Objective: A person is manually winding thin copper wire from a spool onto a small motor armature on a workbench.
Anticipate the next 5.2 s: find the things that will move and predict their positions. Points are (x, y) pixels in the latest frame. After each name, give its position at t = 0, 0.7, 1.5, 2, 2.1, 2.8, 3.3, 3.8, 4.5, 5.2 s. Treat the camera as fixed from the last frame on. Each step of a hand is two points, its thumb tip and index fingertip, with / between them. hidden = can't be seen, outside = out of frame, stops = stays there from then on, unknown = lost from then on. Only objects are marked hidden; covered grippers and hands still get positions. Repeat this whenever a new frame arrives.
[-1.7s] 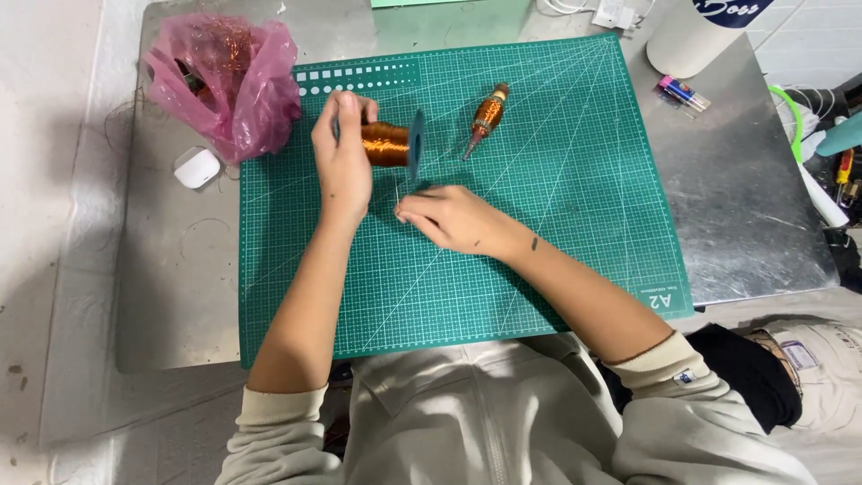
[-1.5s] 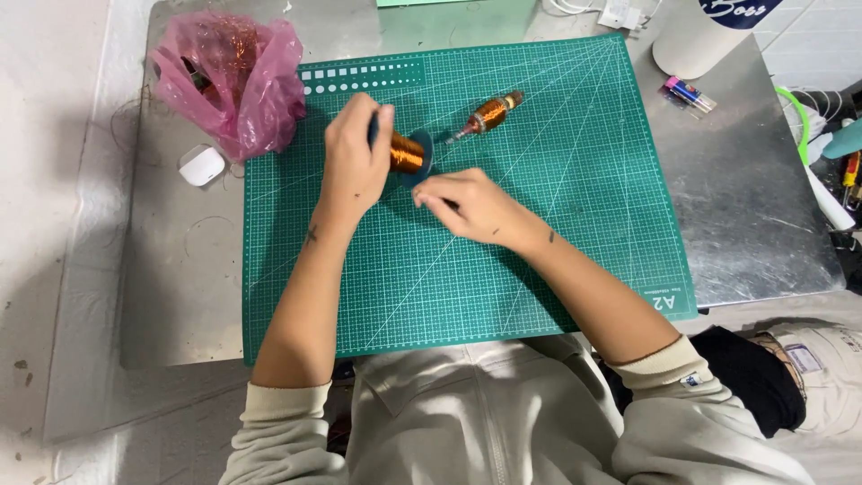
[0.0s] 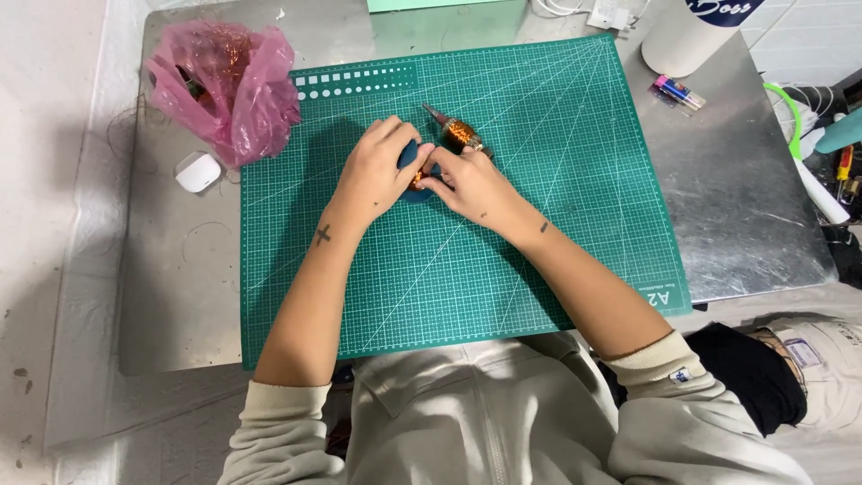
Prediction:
blue spool of copper wire: (416, 171) (412, 174) (413, 179) (399, 166) (397, 163) (339, 143) (194, 138) (357, 159) (387, 168) (382, 153)
small copper-wound motor armature: (459, 135) (459, 135) (459, 135) (459, 135) (463, 134) (501, 122) (563, 97) stops
left hand: (429, 146)/(416, 147) (422, 195)/(417, 160) (429, 184)/(409, 167) (415, 172)/(398, 158) (411, 170)/(398, 156) (356, 148)/(338, 133) (174, 140)/(182, 119) (382, 168)/(363, 143) (403, 177)/(391, 159) (390, 146)/(370, 139)
right hand: (425, 182)/(425, 174) (426, 182)/(418, 165) (434, 170)/(426, 167) (468, 139)/(473, 110) (464, 159)/(477, 119) (527, 123)/(515, 108) (597, 96)/(576, 77) (469, 144)/(449, 99) (463, 147)/(449, 161) (440, 167)/(420, 180)

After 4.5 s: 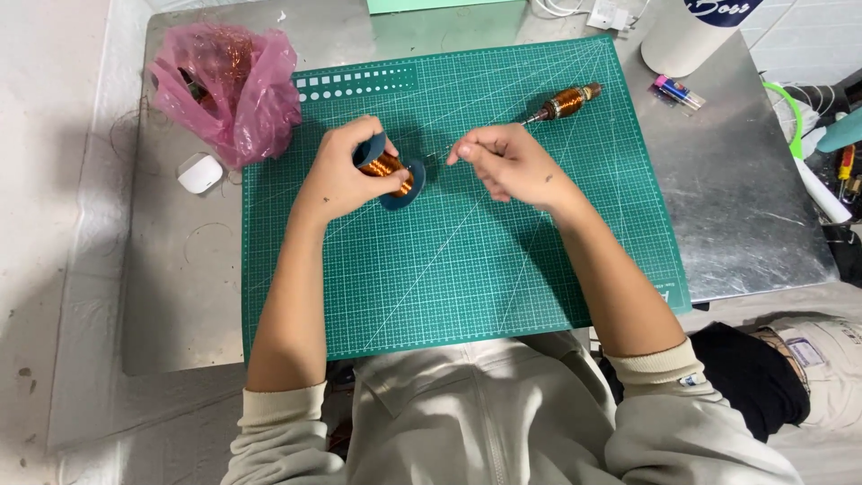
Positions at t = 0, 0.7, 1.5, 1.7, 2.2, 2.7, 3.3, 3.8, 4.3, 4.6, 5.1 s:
blue spool of copper wire: (387, 170) (382, 155) (404, 148) (409, 152) (422, 166) (395, 140) (417, 176) (416, 182) (400, 156) (406, 169) (422, 178)
left hand: (402, 179)/(391, 160) (389, 148)/(369, 141) (392, 121)/(386, 129) (406, 144)/(394, 135) (403, 140)/(407, 144) (364, 112)/(379, 122) (392, 135)/(408, 158) (408, 139)/(410, 163) (381, 118)/(388, 133) (383, 120)/(403, 145) (417, 142)/(414, 159)
right hand: (463, 148)/(448, 162) (440, 168)/(420, 181) (442, 167)/(430, 184) (452, 157)/(436, 171) (474, 137)/(455, 148) (423, 191)/(411, 205) (442, 170)/(432, 182) (461, 149)/(444, 157) (437, 178)/(418, 188) (431, 180)/(430, 198) (452, 159)/(435, 168)

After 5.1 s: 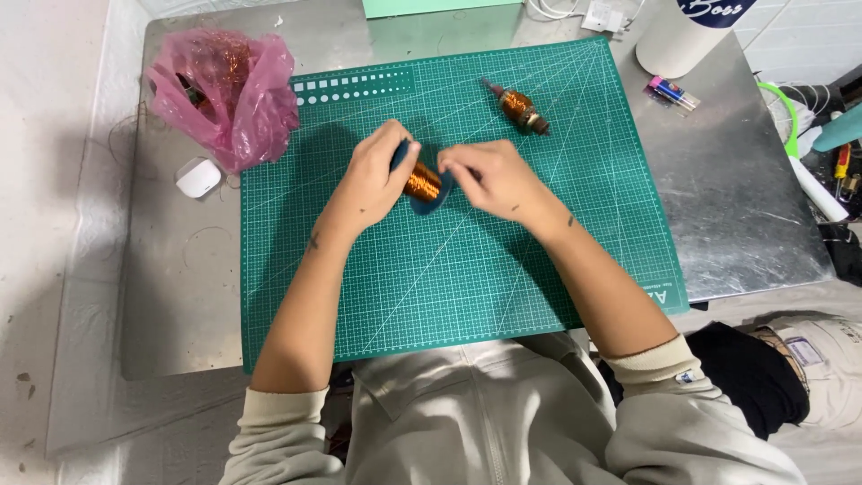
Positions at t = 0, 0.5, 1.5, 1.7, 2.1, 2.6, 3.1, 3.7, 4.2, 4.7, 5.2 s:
blue spool of copper wire: (420, 179) (384, 142) (420, 199) (399, 174) (433, 201) (391, 146) (407, 165) (416, 177) (412, 195) (394, 157) (390, 155)
left hand: (415, 144)/(412, 160) (352, 109)/(361, 128) (417, 151)/(416, 174) (375, 127)/(391, 145) (433, 169)/(435, 178) (361, 115)/(372, 134) (373, 125)/(389, 148) (393, 131)/(409, 151) (415, 154)/(408, 174) (379, 121)/(378, 136) (364, 114)/(375, 137)
right hand: (450, 160)/(433, 169) (403, 217)/(391, 229) (455, 146)/(445, 161) (400, 194)/(392, 203) (457, 151)/(442, 167) (408, 212)/(394, 224) (406, 197)/(402, 215) (417, 185)/(398, 189) (451, 149)/(435, 161) (415, 195)/(400, 209) (408, 198)/(398, 211)

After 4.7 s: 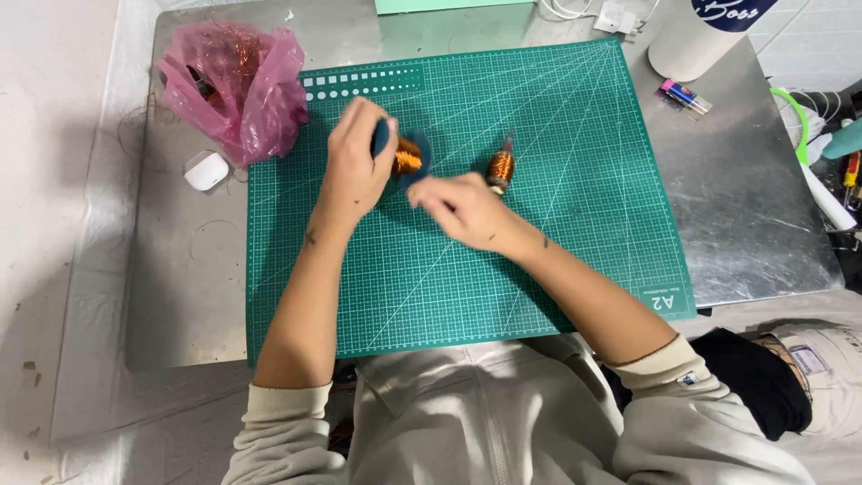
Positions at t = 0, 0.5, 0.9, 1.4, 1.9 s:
blue spool of copper wire: (403, 154) (399, 152) (413, 198) (413, 166) (393, 153)
left hand: (389, 117)/(388, 132) (374, 109)/(385, 133) (424, 159)/(418, 176) (391, 113)/(400, 142) (369, 107)/(383, 133)
right hand: (423, 193)/(407, 207) (415, 196)/(405, 208) (444, 161)/(433, 172) (435, 174)/(430, 190) (622, 48)/(640, 38)

